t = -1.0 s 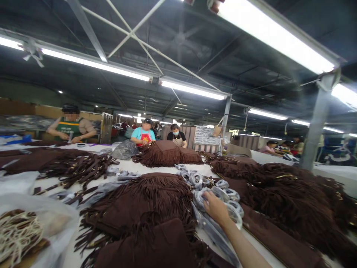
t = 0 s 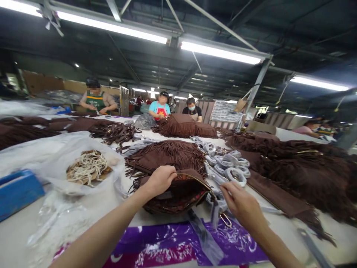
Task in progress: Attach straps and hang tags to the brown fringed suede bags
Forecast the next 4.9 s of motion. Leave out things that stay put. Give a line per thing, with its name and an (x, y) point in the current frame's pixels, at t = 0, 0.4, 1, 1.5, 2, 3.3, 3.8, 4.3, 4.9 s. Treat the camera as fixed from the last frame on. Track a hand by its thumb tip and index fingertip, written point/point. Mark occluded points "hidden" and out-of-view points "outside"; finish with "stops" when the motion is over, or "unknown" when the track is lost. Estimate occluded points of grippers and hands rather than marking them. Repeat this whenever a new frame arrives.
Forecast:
brown fringed suede bag: (176, 192) (176, 194) (174, 194) (175, 196) (176, 194) (175, 199) (173, 198) (170, 197) (180, 197)
coiled plastic-wrapped strap: (221, 199) (218, 199) (218, 199) (218, 199) (218, 199) (218, 199) (218, 199) (215, 166) (137, 190)
left hand: (176, 175)/(175, 181) (173, 173)/(172, 182) (153, 188)/(157, 188) (154, 190)/(155, 186) (154, 189)/(155, 185) (155, 192)/(156, 188) (208, 192)/(209, 192) (207, 169)/(213, 159) (148, 178)/(148, 179)
right hand: (219, 191)/(216, 192) (177, 199)/(174, 192) (167, 200)/(162, 205) (159, 191)/(157, 194) (162, 193)/(160, 200) (154, 194)/(152, 200) unknown

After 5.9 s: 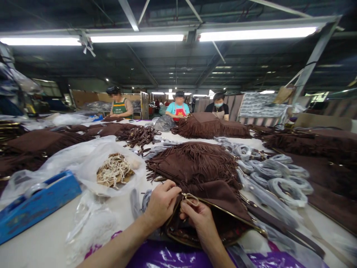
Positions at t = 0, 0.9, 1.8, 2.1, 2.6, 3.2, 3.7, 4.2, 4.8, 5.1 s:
coiled plastic-wrapped strap: (150, 203) (150, 203) (150, 203) (150, 203) (150, 203) (150, 203) (150, 203) (150, 203) (150, 203) (158, 207)
left hand: (175, 194)/(182, 196) (181, 193)/(182, 196) (190, 208)/(190, 211) (189, 213)/(191, 216) (195, 227)/(197, 237) (196, 225)/(199, 232) (192, 218)/(194, 223) (191, 219)/(193, 224) (189, 214)/(193, 222) (161, 199)/(170, 199)
right hand: (181, 202)/(183, 210) (187, 209)/(189, 210) (196, 216)/(199, 207) (203, 215)/(207, 202) (203, 217)/(208, 199) (208, 216)/(205, 207) (205, 217)/(202, 220) (201, 219)/(198, 224) (198, 220)/(191, 220) (207, 220)/(199, 212)

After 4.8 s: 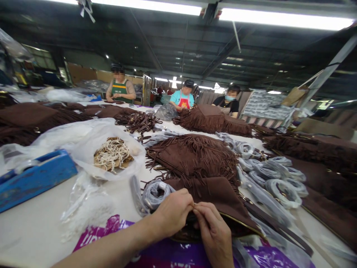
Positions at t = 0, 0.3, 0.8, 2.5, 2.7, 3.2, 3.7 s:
brown fringed suede bag: (208, 204) (208, 208) (214, 210) (205, 207) (207, 208) stops
coiled plastic-wrapped strap: (157, 194) (159, 196) outside hidden hidden hidden hidden
left hand: (188, 205)/(191, 213) (160, 187)/(168, 188) (194, 255)/(201, 252) (169, 232)/(178, 227) (168, 207)/(170, 213) (167, 195)/(166, 202) (167, 194)/(165, 202)
right hand: (196, 212)/(190, 211) (207, 214)/(199, 205) outside/(208, 218) (218, 242)/(206, 233) (259, 249)/(243, 237) (261, 255)/(245, 243) (262, 265)/(249, 254)

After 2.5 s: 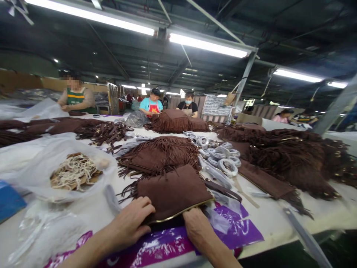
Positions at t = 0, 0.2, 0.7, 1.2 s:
left hand: (146, 226)/(154, 218) (143, 204)/(146, 210) (141, 195)/(142, 202) (141, 194)/(140, 202)
right hand: (188, 219)/(179, 216) (212, 210)/(204, 207) (215, 214)/(205, 211) (215, 221)/(208, 217)

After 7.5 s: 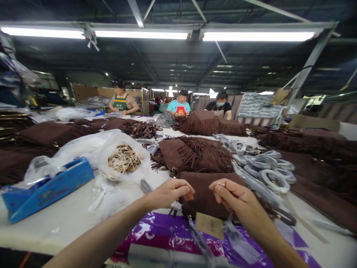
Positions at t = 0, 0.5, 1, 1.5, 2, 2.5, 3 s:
kraft paper hang tag with string: (210, 226) (218, 248) hidden hidden hidden hidden hidden
left hand: (189, 191)/(194, 198) (177, 206)/(177, 208) (173, 211)/(173, 208) (174, 218)/(172, 212) (168, 208)/(174, 208) (169, 211)/(174, 216) (168, 221)/(175, 216)
right hand: (214, 186)/(215, 198) (189, 206)/(186, 211) (183, 197)/(183, 204) (181, 204)/(182, 212) (179, 206)/(180, 213) (179, 210)/(178, 218) (184, 218)/(182, 222)

